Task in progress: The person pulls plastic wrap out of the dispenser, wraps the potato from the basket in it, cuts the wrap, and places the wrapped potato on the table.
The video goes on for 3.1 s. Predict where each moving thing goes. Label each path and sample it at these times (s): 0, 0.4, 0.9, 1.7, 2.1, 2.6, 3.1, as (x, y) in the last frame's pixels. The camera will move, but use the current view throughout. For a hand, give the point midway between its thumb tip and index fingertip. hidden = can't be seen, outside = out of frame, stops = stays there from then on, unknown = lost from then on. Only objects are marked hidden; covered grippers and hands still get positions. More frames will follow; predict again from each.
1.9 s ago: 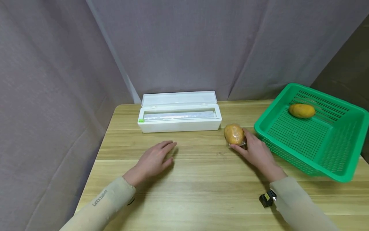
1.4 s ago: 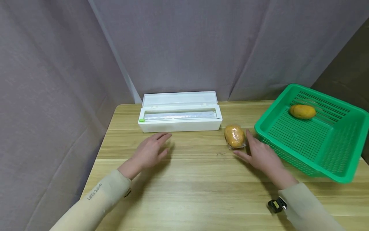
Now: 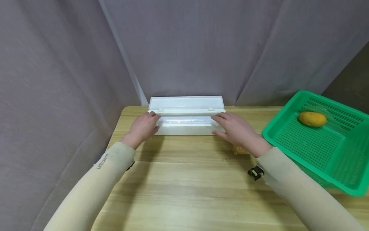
clear plastic wrap sheet: (186, 121) (186, 121) (186, 121) (186, 119) (186, 119) (186, 118) (186, 113)
left hand: (166, 122) (167, 124) (165, 126) (164, 125) (164, 125) (164, 119) (161, 112)
right hand: (218, 124) (216, 122) (217, 124) (217, 123) (218, 121) (218, 117) (218, 110)

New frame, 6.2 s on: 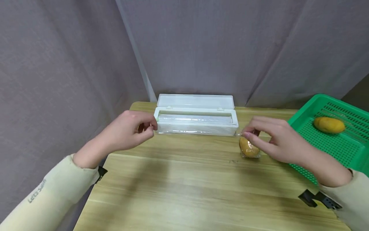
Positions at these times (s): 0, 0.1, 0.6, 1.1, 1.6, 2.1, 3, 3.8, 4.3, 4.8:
clear plastic wrap sheet: (197, 128) (197, 133) (195, 152) stops
left hand: (158, 130) (160, 137) (164, 164) (167, 174) (167, 173) (168, 173) (171, 174) (172, 176) stops
right hand: (250, 136) (248, 145) (237, 178) (232, 185) (230, 183) (231, 183) (240, 170) (256, 136) (290, 119) (320, 112)

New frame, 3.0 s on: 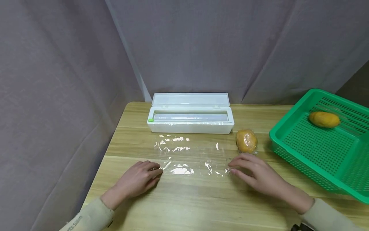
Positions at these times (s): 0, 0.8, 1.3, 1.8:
right hand: (236, 168) (252, 133) (285, 115) (314, 108)

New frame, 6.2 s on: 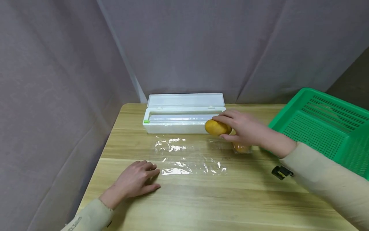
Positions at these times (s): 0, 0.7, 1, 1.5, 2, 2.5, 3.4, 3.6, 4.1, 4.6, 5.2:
oblong yellow potato: (218, 127) (199, 151) (195, 153) (190, 155) (187, 155) (187, 154) (188, 155) (188, 155) (188, 155) (184, 149) (184, 148)
clear plastic wrap sheet: (188, 153) (188, 153) (188, 153) (188, 153) (188, 153) (188, 153) (179, 142) (180, 142) (182, 140) (189, 135) (189, 137)
left hand: (166, 178) (166, 178) (166, 177) (166, 177) (166, 177) (166, 176) (163, 171) (162, 169) (162, 164) (162, 152) (163, 146)
right hand: (223, 128) (203, 151) (198, 153) (193, 155) (190, 156) (190, 156) (220, 175) (223, 174) (223, 166) (222, 153) (220, 145)

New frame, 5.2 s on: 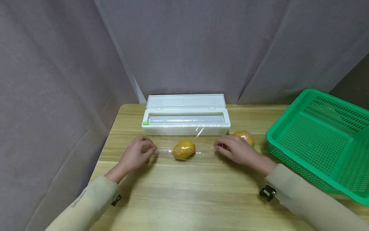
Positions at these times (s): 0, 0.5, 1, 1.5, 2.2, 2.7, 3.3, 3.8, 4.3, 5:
oblong yellow potato: (184, 150) (186, 156) (185, 152) (186, 152) (186, 152) (187, 151) (186, 151) (187, 149) (187, 146) (187, 141)
clear plastic wrap sheet: (190, 144) (191, 145) (195, 144) (198, 146) (197, 145) (187, 141) (186, 141) (185, 140) (186, 139) (187, 136)
left hand: (163, 148) (182, 156) (187, 153) (188, 154) (189, 149) (191, 149) (188, 143) (188, 153) (188, 148) (189, 144)
right hand: (221, 147) (219, 146) (220, 146) (221, 146) (221, 145) (198, 149) (196, 147) (196, 144) (196, 141) (199, 143)

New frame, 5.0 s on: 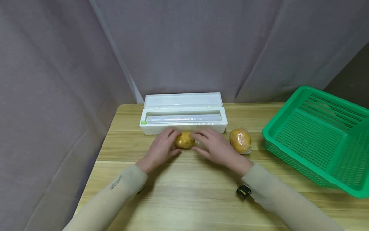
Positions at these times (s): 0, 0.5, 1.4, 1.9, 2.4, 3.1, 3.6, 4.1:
oblong yellow potato: (185, 140) (185, 138) (183, 138) (184, 136) (183, 135) (183, 133) (184, 129) (182, 113)
clear plastic wrap sheet: (185, 134) (185, 133) (183, 133) (184, 132) (183, 131) (182, 130) (184, 128) (183, 118)
left hand: (187, 142) (188, 140) (187, 137) (184, 139) (186, 136) (186, 133) (185, 129) (184, 115)
right hand: (197, 141) (195, 141) (193, 138) (193, 136) (194, 134) (194, 133) (194, 129) (194, 116)

